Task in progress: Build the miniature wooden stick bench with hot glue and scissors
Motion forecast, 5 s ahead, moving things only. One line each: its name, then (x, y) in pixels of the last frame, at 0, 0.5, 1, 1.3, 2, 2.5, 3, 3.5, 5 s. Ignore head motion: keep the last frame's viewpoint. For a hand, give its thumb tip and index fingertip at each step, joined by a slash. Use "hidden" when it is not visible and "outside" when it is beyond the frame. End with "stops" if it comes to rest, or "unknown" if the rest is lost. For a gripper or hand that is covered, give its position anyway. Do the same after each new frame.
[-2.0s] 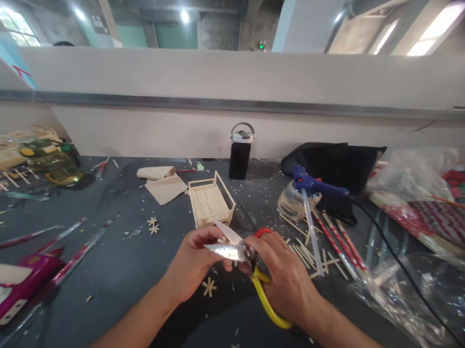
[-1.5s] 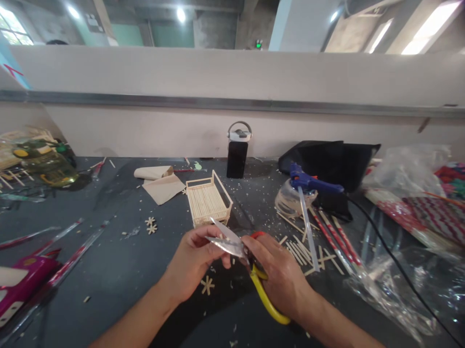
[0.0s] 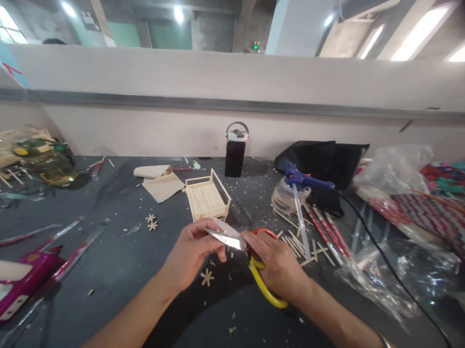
scissors with yellow and red handles: (248, 250) (247, 251) (272, 236) (248, 250) (247, 249) (246, 248) (248, 247) (245, 254) (244, 251)
small wooden stick snowflake: (219, 236) (219, 238) (218, 229) (217, 230) hidden hidden (215, 225) hidden (218, 229)
left hand: (226, 239)/(224, 239) (228, 243)/(226, 240) (222, 233)/(222, 233) (223, 237)/(222, 228) (223, 236)/(224, 230) (222, 238)/(223, 233) (218, 230)/(219, 230) (223, 236)/(225, 238) (224, 235)/(223, 232)
right hand: (256, 254)/(240, 239) (253, 253)/(235, 237) (260, 231)/(255, 221) (248, 250)/(237, 233) (249, 249)/(237, 229) (251, 249)/(236, 229) (247, 249)/(235, 229) (252, 254)/(233, 230) (246, 252)/(233, 232)

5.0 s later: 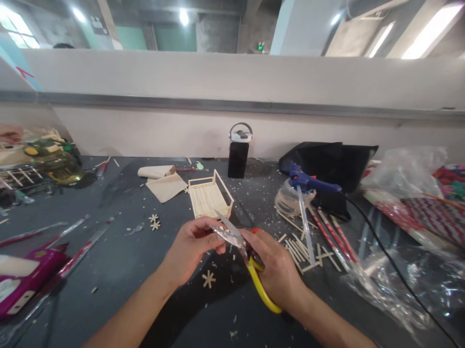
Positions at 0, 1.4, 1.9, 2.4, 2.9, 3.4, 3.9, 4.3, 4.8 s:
scissors with yellow and red handles: (247, 253) (250, 252) (247, 254) (246, 255) (247, 256) (245, 253) (244, 251) (248, 254) (261, 243)
small wooden stick snowflake: (221, 230) (222, 227) (222, 232) (222, 233) (223, 234) (222, 234) (222, 235) (222, 233) (216, 221)
left hand: (227, 236)/(226, 234) (225, 233)/(225, 228) (229, 240)/(229, 237) (230, 242)/(230, 236) (230, 241)/(228, 236) (229, 241)/(229, 236) (231, 242)/(230, 237) (231, 238)/(232, 240) (218, 223)/(225, 217)
right hand: (249, 254)/(236, 233) (248, 251)/(237, 232) (253, 258)/(235, 230) (253, 260)/(234, 233) (255, 261)/(238, 238) (253, 257)/(234, 230) (253, 256)/(233, 227) (252, 252)/(238, 237) (252, 238)/(247, 225)

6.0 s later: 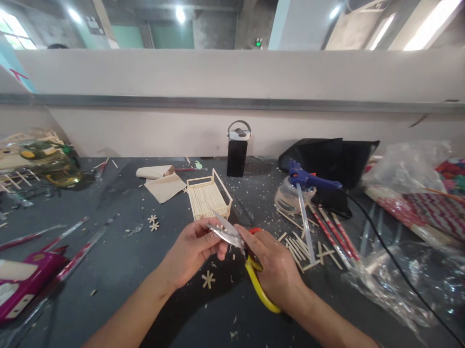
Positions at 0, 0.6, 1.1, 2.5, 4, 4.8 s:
scissors with yellow and red handles: (247, 251) (246, 252) (246, 253) (246, 251) (248, 254) (260, 241)
left hand: (224, 232)/(226, 235) (226, 234)/(227, 239) (228, 234)/(226, 242) (222, 230)/(224, 230) (223, 242)/(225, 247) (216, 222)/(224, 217)
right hand: (251, 253)/(236, 226) (252, 256)/(233, 227) (251, 257)/(235, 235) (249, 252)/(235, 228) (260, 255)/(239, 235) (253, 237)/(247, 225)

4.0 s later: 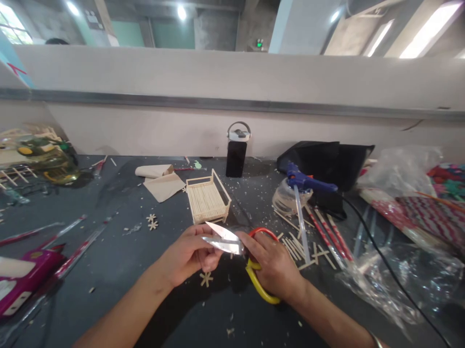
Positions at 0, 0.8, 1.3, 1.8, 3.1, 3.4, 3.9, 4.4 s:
scissors with yellow and red handles: (246, 253) (258, 241) (254, 244) (248, 248) (243, 253) (243, 255) (244, 255) (252, 246)
small wooden stick snowflake: hidden (214, 222) (214, 222) (216, 225) (219, 231) stops
left hand: (222, 241)/(223, 246) (215, 222)/(223, 217) (215, 223)/(221, 216) (218, 227)/(221, 224) (225, 237)/(225, 237) (224, 237)/(224, 237) (224, 236)/(223, 238) (221, 232)/(222, 231)
right hand: (257, 254)/(237, 235) (251, 237)/(246, 226) (248, 241)/(242, 227) (247, 250)/(234, 228) (249, 255)/(231, 229) (244, 255)/(230, 229) (244, 257)/(230, 242) (245, 243)/(239, 227)

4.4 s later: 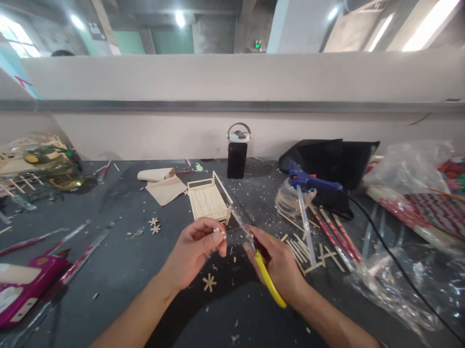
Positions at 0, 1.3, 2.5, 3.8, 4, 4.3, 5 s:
scissors with yellow and red handles: (255, 249) (246, 257) (261, 244) (248, 257) (248, 258) (249, 257) (262, 277)
small wooden stick snowflake: (219, 233) (220, 236) (218, 230) (220, 241) (221, 241) (215, 234) (203, 219)
left hand: (223, 235)/(223, 234) (228, 243)/(226, 242) (223, 232)/(225, 229) (226, 251)/(225, 242) (225, 252)/(224, 241) (227, 250)/(226, 241) (208, 222)/(206, 218)
right hand: (248, 246)/(241, 230) (250, 256)/(233, 233) (255, 242)/(249, 227) (254, 260)/(232, 238) (255, 260)/(233, 238) (257, 259)/(239, 248) (280, 295)/(255, 261)

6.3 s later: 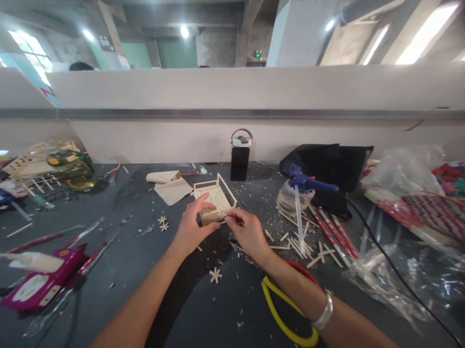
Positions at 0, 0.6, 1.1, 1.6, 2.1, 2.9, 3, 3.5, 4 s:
left hand: (217, 223)/(210, 194) (220, 217)/(217, 200) (217, 216)/(219, 203) (218, 217)/(219, 206) (219, 216)/(219, 206) (218, 216)/(219, 205) (218, 216)/(219, 205) (216, 219)/(218, 200) (219, 218)/(217, 198)

